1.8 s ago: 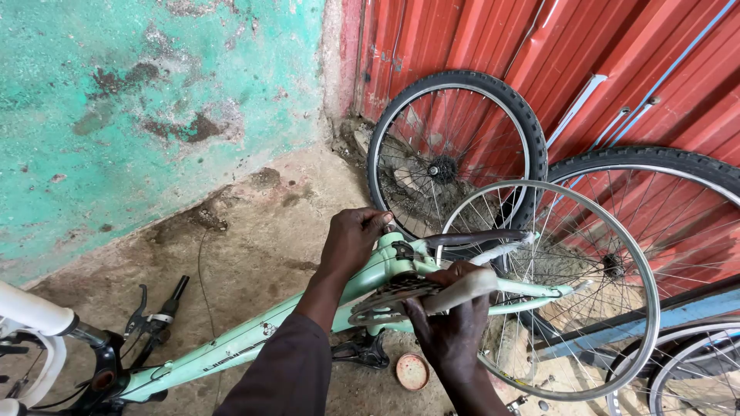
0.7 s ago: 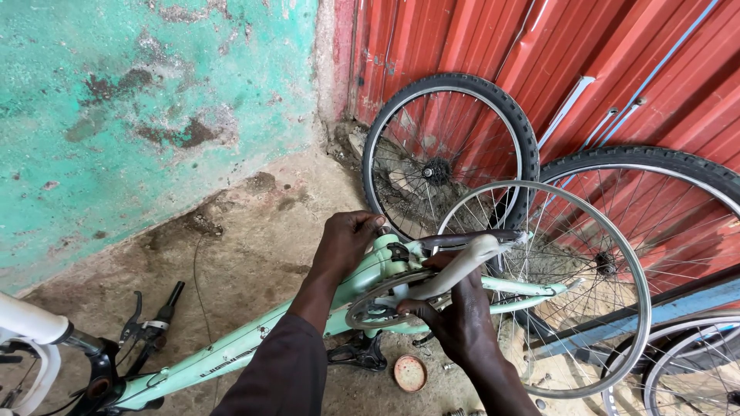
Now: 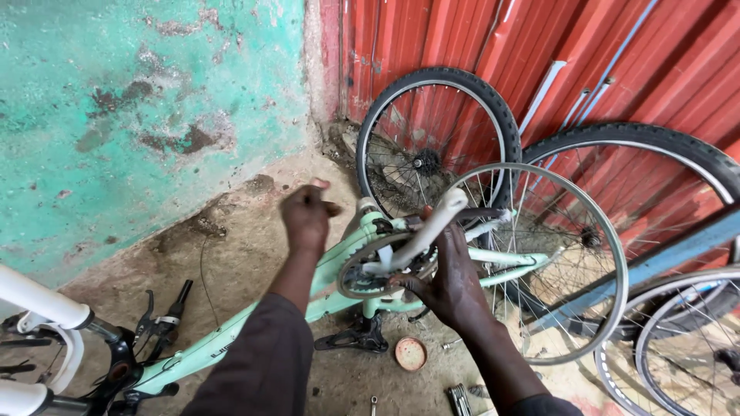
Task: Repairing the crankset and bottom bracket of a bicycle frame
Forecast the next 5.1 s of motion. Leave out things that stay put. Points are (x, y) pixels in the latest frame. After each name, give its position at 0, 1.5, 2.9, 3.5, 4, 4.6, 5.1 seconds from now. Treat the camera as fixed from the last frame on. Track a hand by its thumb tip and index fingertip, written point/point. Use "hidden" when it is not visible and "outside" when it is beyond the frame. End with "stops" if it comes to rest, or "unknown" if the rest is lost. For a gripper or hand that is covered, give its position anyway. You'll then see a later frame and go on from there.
small dark crank bolt: hidden (382, 353) (397, 281) (393, 274) (396, 273) hidden hidden
left hand: (314, 187)/(331, 188) (384, 328)/(395, 307) (388, 290)/(400, 286) (370, 295)/(383, 286) stops
right hand: (391, 279)/(425, 217) (394, 371)/(384, 354) (402, 294)/(408, 292) (391, 282)/(398, 279) (394, 277)/(397, 281) (397, 269)/(390, 291) (403, 270)/(374, 298)

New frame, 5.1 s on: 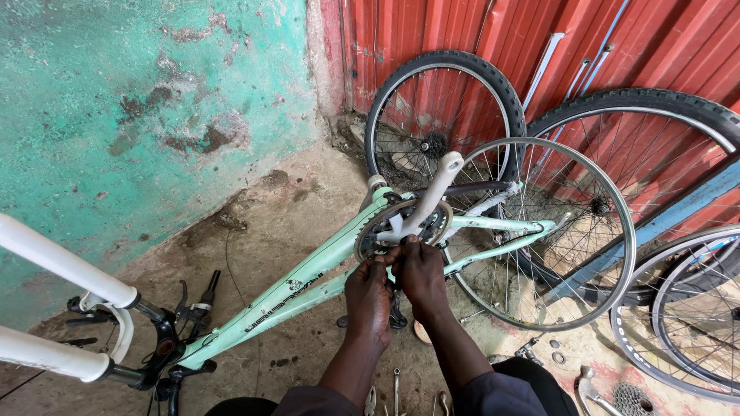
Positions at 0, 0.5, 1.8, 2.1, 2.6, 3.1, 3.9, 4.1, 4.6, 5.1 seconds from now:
socket wrench with dark wrapped handle: hidden hidden hidden hidden hidden hidden hidden (506, 358) (524, 359) (491, 334)
left hand: (382, 257)/(397, 251) (380, 262)/(393, 256) (378, 257)/(393, 256) (378, 258)/(391, 256) (377, 258)/(391, 256) (379, 261)/(391, 264) (416, 296)/(425, 302) (430, 307)/(442, 314) (417, 323)/(429, 334) (410, 312)/(417, 316)
right hand: (413, 235)/(387, 261) (400, 239)/(410, 254) (404, 245)/(406, 252) (404, 244)/(410, 247) (414, 235)/(393, 254) (407, 236)/(411, 258) (497, 289)/(496, 288) (506, 363)/(514, 361) (508, 349)/(502, 359) (483, 348)/(489, 347)

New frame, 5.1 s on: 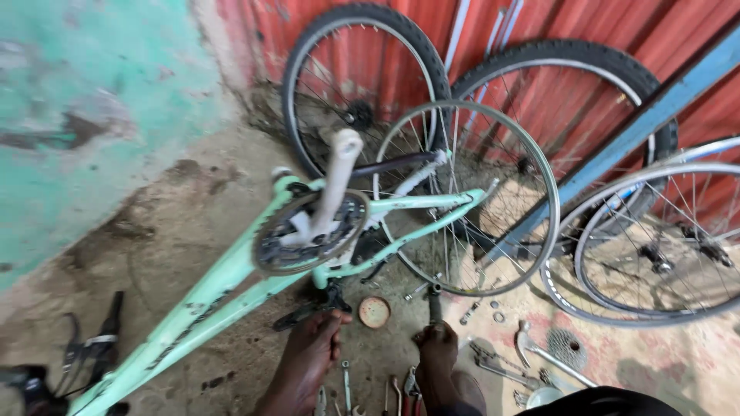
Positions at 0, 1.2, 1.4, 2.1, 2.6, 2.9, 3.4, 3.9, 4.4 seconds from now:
socket wrench with dark wrapped handle: (435, 312) (341, 296) (350, 296) (361, 313) (343, 280) (338, 269) stops
left hand: (339, 315)/(348, 319) (337, 293)/(344, 271) (333, 291)/(347, 279) (321, 284)/(333, 290) (334, 260)/(356, 262) (324, 250)/(354, 255) (324, 243)/(344, 249) stops
right hand: (428, 328)/(433, 326) (350, 317)/(343, 309) (359, 310)/(356, 303) (351, 330)/(349, 300) (352, 284)/(345, 309) (342, 278)/(337, 303) (340, 276)/(339, 290) (345, 258)/(320, 289) (333, 268)/(323, 296)

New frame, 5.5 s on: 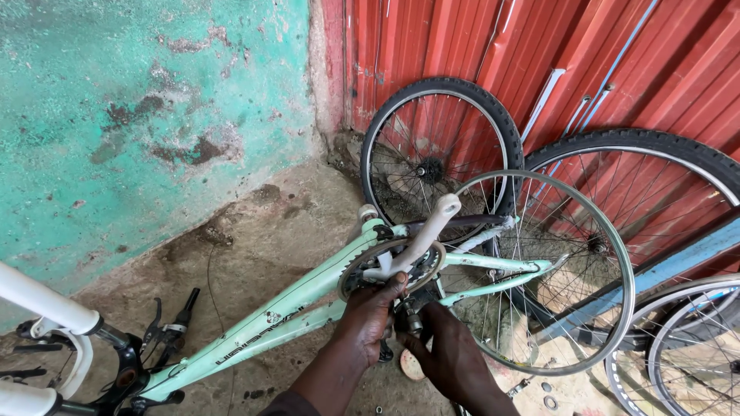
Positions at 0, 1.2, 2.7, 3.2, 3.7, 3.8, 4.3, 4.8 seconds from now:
socket wrench with dark wrapped handle: (412, 315) (413, 314) (411, 322) (397, 312) (405, 325) (381, 315) (415, 308) (400, 321)
left hand: (406, 276)/(404, 280) (411, 254)/(398, 236) (307, 289)/(294, 335) (312, 290)/(312, 335) (312, 290)/(309, 328) (314, 290)/(302, 328) (312, 289)/(300, 325) (316, 289)/(296, 319)
right hand: (400, 336)/(413, 327) (419, 297)/(420, 291) (441, 292)/(437, 293) (349, 320)/(334, 305) (387, 338)/(380, 320) (355, 347)/(356, 328) (420, 284)/(411, 272) (402, 324)/(400, 294)

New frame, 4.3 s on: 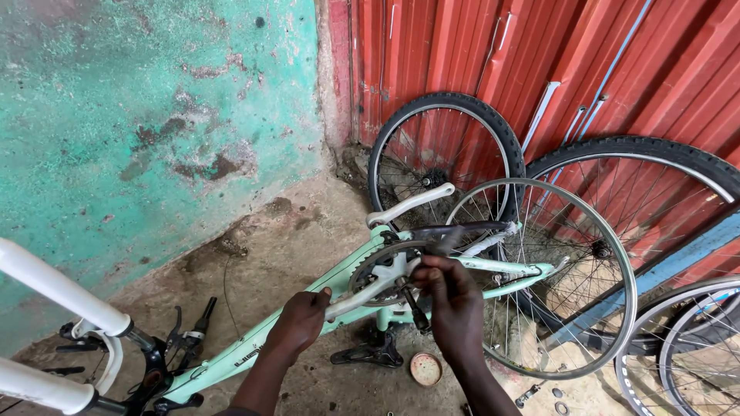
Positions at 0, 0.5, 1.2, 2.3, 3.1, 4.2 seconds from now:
socket wrench with dark wrapped handle: (423, 298) (410, 314) (395, 267) (370, 294) (410, 295) (370, 304)
left hand: (329, 286)/(319, 319) (332, 286)/(315, 313) (336, 282)/(314, 315) (338, 281)/(317, 313) (337, 279)/(317, 308) (338, 277)/(314, 303)
right hand: (428, 276)/(420, 266) (412, 316)/(410, 289) (410, 289)/(399, 288) (378, 298)/(397, 287) (397, 293)/(421, 293) (402, 278)/(389, 309)

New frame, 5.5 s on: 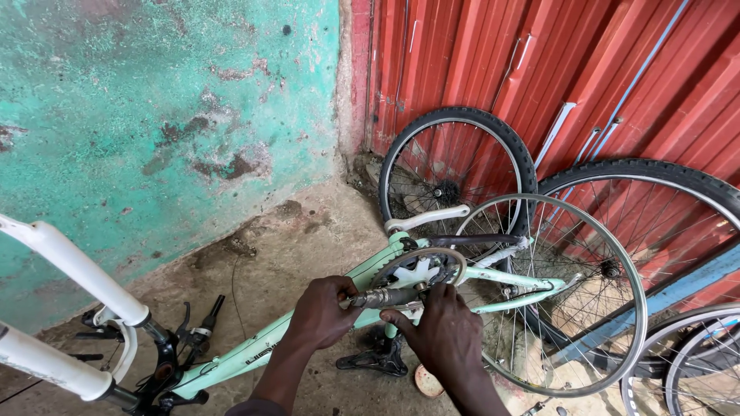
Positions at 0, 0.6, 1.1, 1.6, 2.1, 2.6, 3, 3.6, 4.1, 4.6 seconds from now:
socket wrench with dark wrapped handle: (387, 297) (427, 318) (421, 301) (387, 309) (394, 289) (391, 288) (391, 289) (431, 316) (425, 309) (429, 316)
left hand: (360, 305)/(358, 303) (365, 288)/(351, 306) (365, 287)/(349, 305) (357, 277)/(341, 305) (376, 295)/(354, 301) (376, 289)/(353, 304) stops
right hand: (386, 310)/(435, 299) (434, 286)/(417, 319) (407, 302)/(435, 296) (423, 285)/(409, 307) (430, 285)/(407, 301) (392, 305)/(425, 285) (401, 306)/(432, 297) (438, 290)/(414, 310) (395, 330)/(431, 305) (419, 297)/(425, 300)

